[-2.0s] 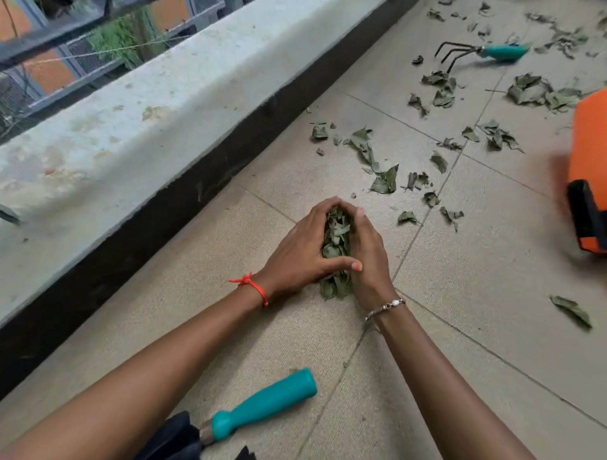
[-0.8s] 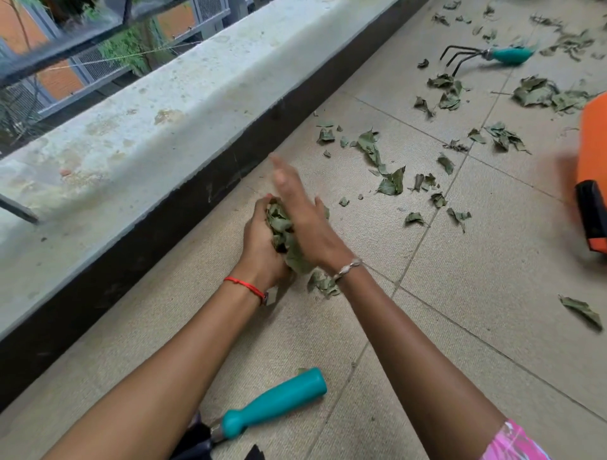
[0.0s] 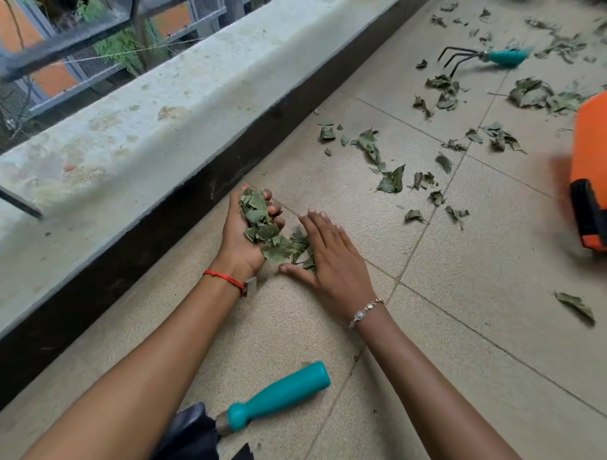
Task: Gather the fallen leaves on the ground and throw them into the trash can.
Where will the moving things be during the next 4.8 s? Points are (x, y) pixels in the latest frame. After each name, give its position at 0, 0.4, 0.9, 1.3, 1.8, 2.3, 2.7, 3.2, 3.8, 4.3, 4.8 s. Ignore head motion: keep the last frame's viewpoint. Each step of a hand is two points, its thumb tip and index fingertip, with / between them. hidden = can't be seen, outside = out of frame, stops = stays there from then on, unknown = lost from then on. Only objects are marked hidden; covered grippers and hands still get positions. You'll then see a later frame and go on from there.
handful of dry green leaves: (263, 226) (256, 228) (281, 227) (292, 225) (290, 227) (273, 218) (262, 218) (274, 226) (275, 230) stops
small bunch of leaf scraps: hidden hidden hidden hidden hidden hidden hidden (391, 252) (358, 258) (384, 253) (381, 266)
left hand: (251, 183)/(267, 195) (241, 189)/(259, 198) (267, 202)/(301, 206) (284, 206)/(312, 204) (286, 201)/(312, 193) (258, 194)/(287, 187) (246, 195)/(272, 186) (259, 201)/(283, 192) (261, 205)/(285, 195) stops
right hand: (280, 265)/(301, 209) (301, 256)/(289, 251) (291, 221)/(279, 210) (295, 211)/(290, 204) (308, 194)/(302, 165) (293, 303)/(340, 227) (297, 247)/(291, 232) (378, 230)/(383, 219) (328, 254)/(333, 244) (352, 243)/(351, 243) (342, 254)/(342, 258)

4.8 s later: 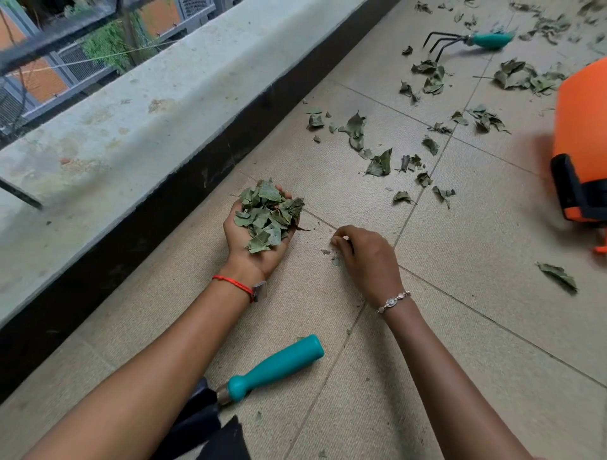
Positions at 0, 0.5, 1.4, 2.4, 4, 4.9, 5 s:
small bunch of leaf scraps: (369, 245) (366, 258) (358, 260) (388, 241) (336, 246) hidden hidden
left hand: (253, 191)/(277, 183) (254, 193)/(277, 186) (255, 195)/(275, 188) (258, 192)/(280, 182) (240, 198)/(268, 180) unknown
right hand: (333, 235)/(333, 240) (346, 231)/(343, 236) (333, 257)/(332, 252) (364, 213)/(371, 216) (345, 246)/(334, 241) unknown

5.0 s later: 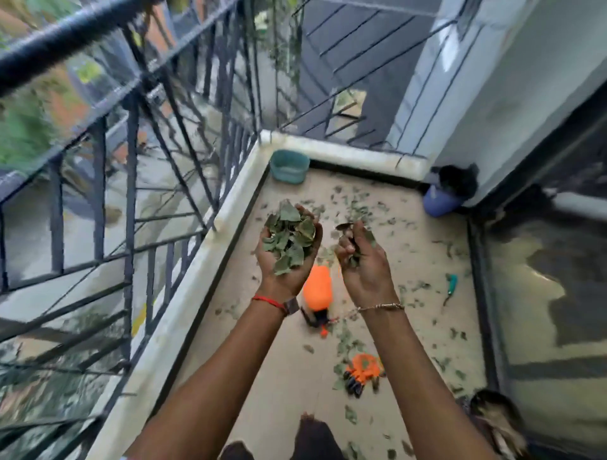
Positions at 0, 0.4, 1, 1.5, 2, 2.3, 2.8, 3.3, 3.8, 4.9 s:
handful of dry green leaves: (288, 236) (376, 178) (466, 119) (516, 87) (506, 94) (471, 150) (465, 164) (495, 124) hidden hidden
small bunch of leaf scraps: (353, 243) (419, 205) (504, 156) (562, 91) (539, 101) (494, 146) (469, 169) hidden hidden hidden

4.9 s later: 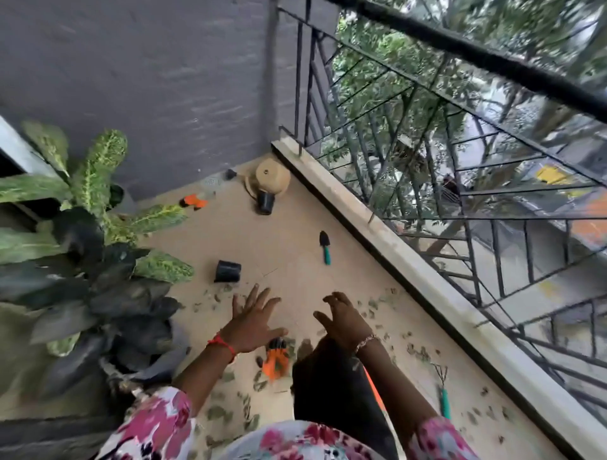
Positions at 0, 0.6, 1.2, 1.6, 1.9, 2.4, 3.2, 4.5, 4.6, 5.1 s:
left hand: (290, 328)/(280, 295) (270, 189)/(252, 185) (209, 160)/(190, 157) (188, 160)/(163, 168) (196, 168)/(175, 183) (231, 177)/(226, 211) (256, 288)/(244, 308) (241, 294)/(228, 312) stops
right hand: (314, 310)/(324, 297) (275, 171)/(278, 171) (207, 142)/(206, 143) (179, 149)/(166, 154) (182, 160)/(169, 172) (224, 191)/(200, 208) (243, 301)/(231, 300) (220, 299)/(209, 294) (218, 296)/(208, 291) (231, 295)/(221, 292)

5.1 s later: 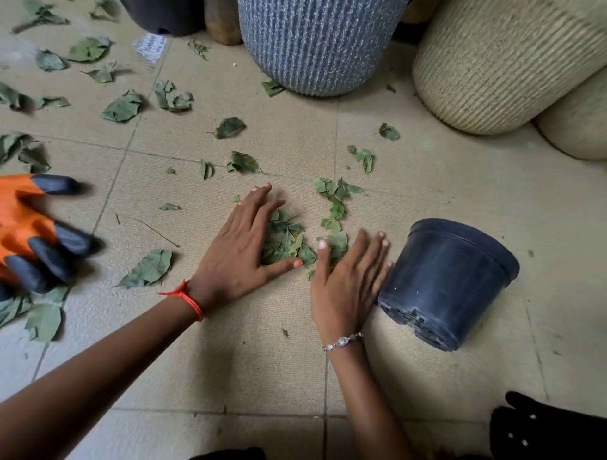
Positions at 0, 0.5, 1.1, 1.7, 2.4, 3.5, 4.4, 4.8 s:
pile of dry green leaves: (287, 240) (288, 239) (288, 219) (295, 199) (263, 195) (242, 199) (191, 227) (160, 251)
left hand: (304, 260)/(282, 196) (273, 246)/(268, 205) (295, 222)/(264, 146) (288, 174)/(253, 111) (219, 129)/(195, 102) (189, 135)/(196, 131) (179, 168)/(197, 158) (165, 196)/(182, 183)
right hand: (326, 242)/(363, 230) (286, 251)/(328, 235) (337, 161)/(370, 153) (340, 121)/(362, 118) (240, 102)/(253, 83) (209, 136)/(197, 145) (191, 181)/(178, 173) (134, 197)/(156, 147)

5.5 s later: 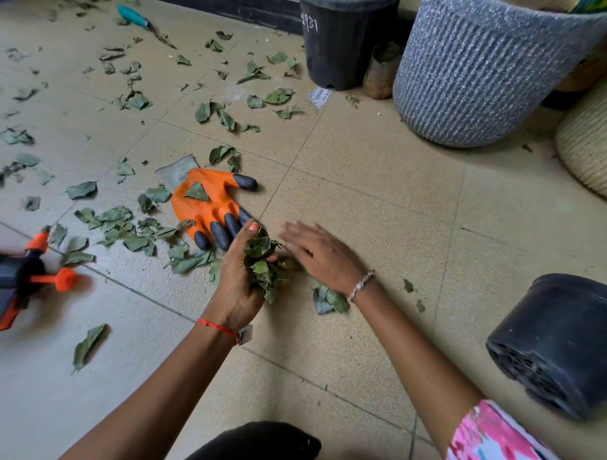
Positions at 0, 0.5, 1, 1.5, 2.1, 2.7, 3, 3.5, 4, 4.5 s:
pile of dry green leaves: (263, 265) (244, 282) (211, 295) (213, 300) (211, 304) (222, 306) (221, 307) (232, 305) stops
small bunch of leaf scraps: (329, 300) (329, 300) (259, 275) (305, 273) (311, 270) (315, 264) (301, 255) (338, 270) (305, 271) hidden
left hand: (260, 222)/(259, 234) (237, 240)/(242, 253) (201, 254)/(210, 260) (204, 255)/(209, 262) (199, 260)/(210, 265) (211, 262)/(217, 273) (210, 261)/(215, 276) (224, 260)/(228, 274) (221, 260)/(225, 275) (220, 260)/(222, 268)
right hand: (286, 244)/(276, 229) (332, 295)/(367, 248) (253, 273)/(259, 251) (297, 252)/(293, 237) (290, 278)/(298, 268) (301, 245)/(296, 244) (290, 249)/(290, 249) (316, 265)/(318, 270) (298, 269)/(302, 273) (290, 259)/(288, 260)

